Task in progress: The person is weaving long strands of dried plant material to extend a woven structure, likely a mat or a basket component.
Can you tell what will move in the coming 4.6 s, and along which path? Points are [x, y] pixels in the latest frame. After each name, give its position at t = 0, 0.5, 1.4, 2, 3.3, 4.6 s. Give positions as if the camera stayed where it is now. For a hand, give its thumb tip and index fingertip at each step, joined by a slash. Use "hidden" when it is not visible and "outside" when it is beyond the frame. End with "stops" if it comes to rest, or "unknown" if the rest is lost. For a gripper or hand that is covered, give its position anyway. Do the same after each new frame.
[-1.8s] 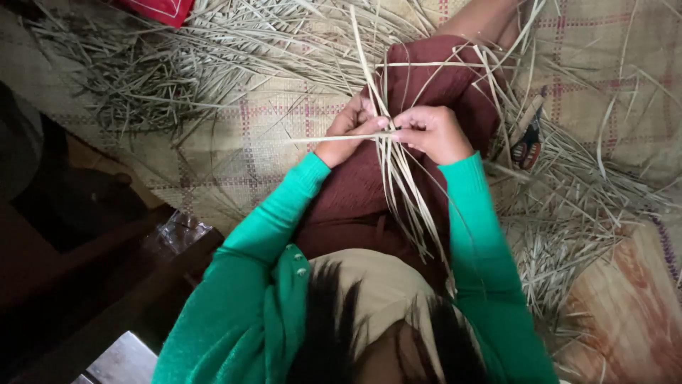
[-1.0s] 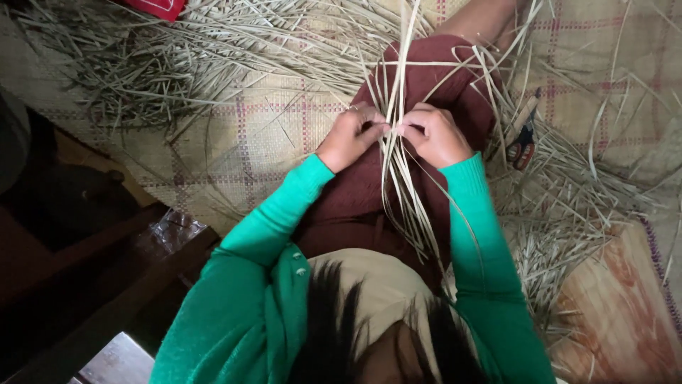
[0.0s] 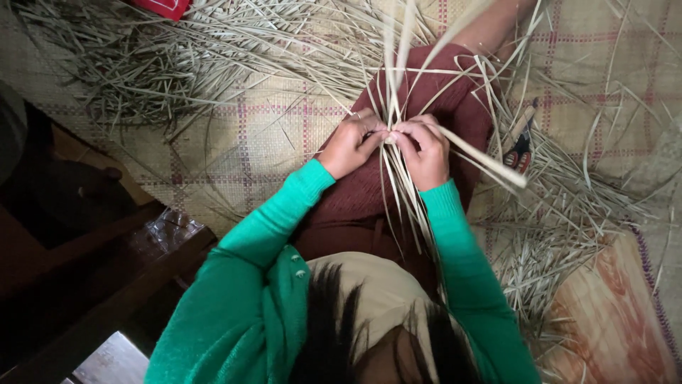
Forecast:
left hand: [384, 136]/[385, 135] [383, 136]/[387, 138] [390, 140]/[391, 139] [394, 142]/[391, 144] [396, 146]/[386, 145] [393, 141]/[385, 142]
right hand: [392, 133]/[395, 131] [390, 147]/[383, 140] [407, 116]/[406, 115] [398, 135]/[401, 130] [404, 122]/[398, 128] [405, 143]/[399, 146]

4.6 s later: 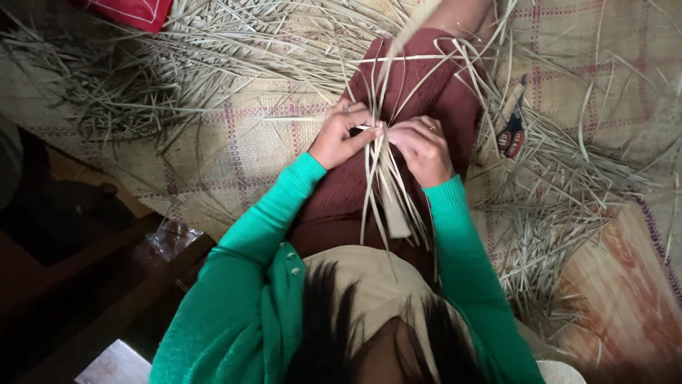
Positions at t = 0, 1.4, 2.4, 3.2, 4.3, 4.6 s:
left hand: [380, 133]/[372, 135] [377, 131]/[368, 130] [367, 126]/[370, 122] [377, 136]/[378, 125] [378, 127]/[376, 122] [374, 128]/[374, 125]
right hand: [392, 134]/[386, 138] [380, 133]/[378, 122] [379, 136]/[380, 132] [384, 130]/[390, 129] [382, 131]/[382, 131] [383, 130]/[384, 130]

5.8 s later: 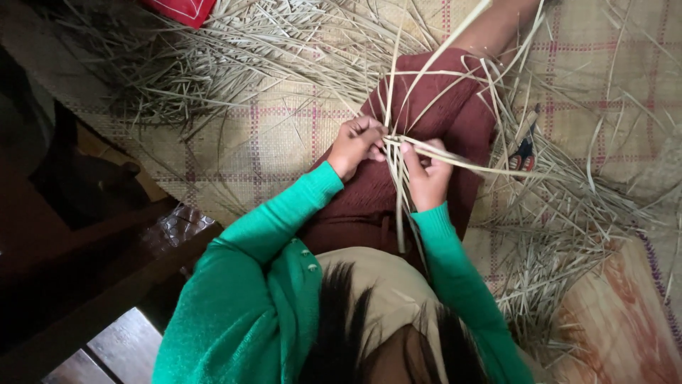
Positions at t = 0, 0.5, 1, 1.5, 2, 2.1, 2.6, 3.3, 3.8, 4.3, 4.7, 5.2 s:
bundle of partly woven dried strands: [392, 141] [396, 145] [398, 145] [397, 150] [392, 148] [393, 150] [392, 153] [394, 146] [397, 142] [401, 152] [403, 148] [389, 146]
left hand: [382, 131]/[385, 132] [387, 135]/[387, 129] [393, 148]/[392, 135] [393, 154]/[393, 140] [400, 133]/[381, 129] [403, 136]/[394, 130] [395, 146]/[393, 142] [385, 143]/[384, 141] [407, 138]/[406, 118] [411, 153]/[410, 143] [412, 154]/[412, 142] [395, 152]/[401, 137]
right hand: [403, 148]/[412, 150] [402, 160]/[408, 168] [400, 161]/[407, 167] [390, 166]/[395, 174] [387, 164]/[392, 176] [386, 163]/[392, 176] [386, 168]/[391, 178] [400, 179]/[411, 144] [416, 201]/[418, 162] [510, 121]/[511, 120] [468, 67]/[474, 68] [323, 201]/[325, 200]

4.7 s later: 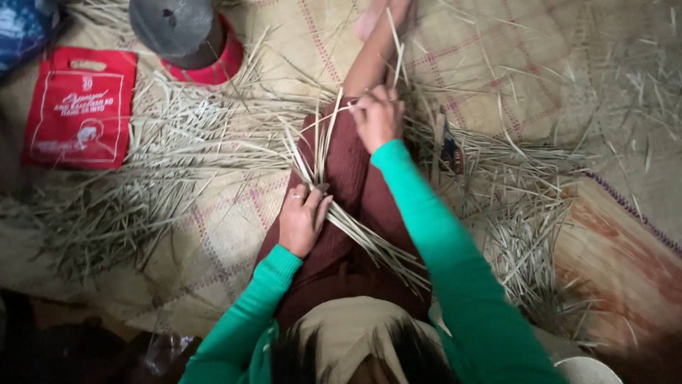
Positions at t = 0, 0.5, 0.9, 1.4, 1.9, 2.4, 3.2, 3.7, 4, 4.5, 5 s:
single dried plant strand: hidden [220, 276] [283, 179] [249, 196] [268, 247] hidden hidden hidden hidden hidden hidden
left hand: [331, 199]/[327, 188] [327, 199]/[326, 185] [325, 204]/[323, 184] [307, 195]/[298, 189] [315, 190]/[313, 192] [333, 198]/[325, 197] [323, 190]/[325, 192] [327, 195]/[321, 195] [325, 198]/[320, 197] [328, 195]/[327, 192] [325, 201]/[318, 192]
right hand: [353, 110]/[359, 109] [260, 273]/[259, 272] [322, 186]/[321, 181] [318, 187]/[318, 184] [319, 191]/[324, 186] [345, 254]/[351, 219] [357, 124]/[357, 114] [354, 133]/[353, 126] [357, 158]/[359, 152] [344, 195]/[338, 191] [337, 192]/[333, 188]

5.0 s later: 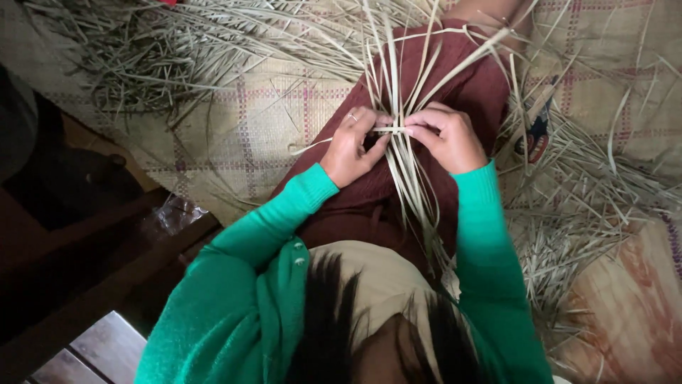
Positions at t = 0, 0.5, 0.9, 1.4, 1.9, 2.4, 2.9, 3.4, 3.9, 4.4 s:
left hand: [393, 136]/[389, 124] [393, 138]/[391, 124] [390, 140]/[394, 128] [395, 143]/[385, 131] [397, 140]/[387, 130] [393, 135]/[387, 129] [389, 123]/[380, 126] stops
right hand: [408, 131]/[406, 125] [408, 133]/[406, 128] [409, 136]/[407, 131] [401, 139]/[403, 132] [405, 140]/[405, 129] [406, 130]/[407, 128] [408, 126]/[408, 119] [400, 127]/[395, 124] [396, 141]/[391, 128] [405, 143]/[397, 126]

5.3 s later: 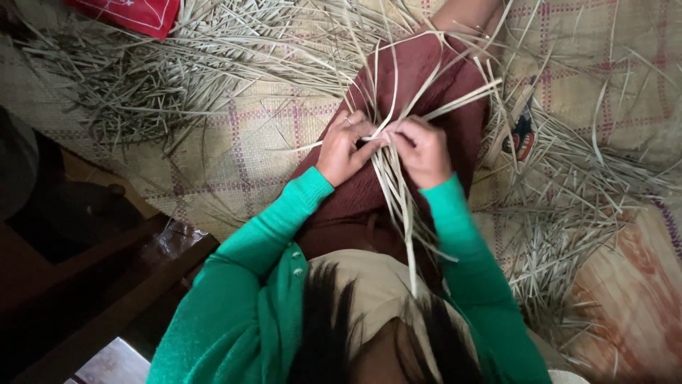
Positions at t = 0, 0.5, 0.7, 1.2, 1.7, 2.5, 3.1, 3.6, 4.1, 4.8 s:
left hand: [384, 143]/[379, 140] [386, 140]/[378, 137] [387, 140]/[381, 139] [382, 138]/[376, 139] [379, 140]/[373, 137] [384, 134]/[377, 137] [391, 128]/[380, 128] [392, 136]/[383, 133] [381, 122]/[377, 137] [373, 136]/[372, 131]
right hand: [390, 133]/[388, 135] [391, 127]/[392, 128] [389, 134]/[391, 130] [389, 162]/[379, 149] [393, 152]/[386, 146] [392, 140]/[392, 141] [373, 165]/[383, 144] [419, 236]/[431, 202] [372, 144]/[387, 141] [383, 142]/[381, 133]

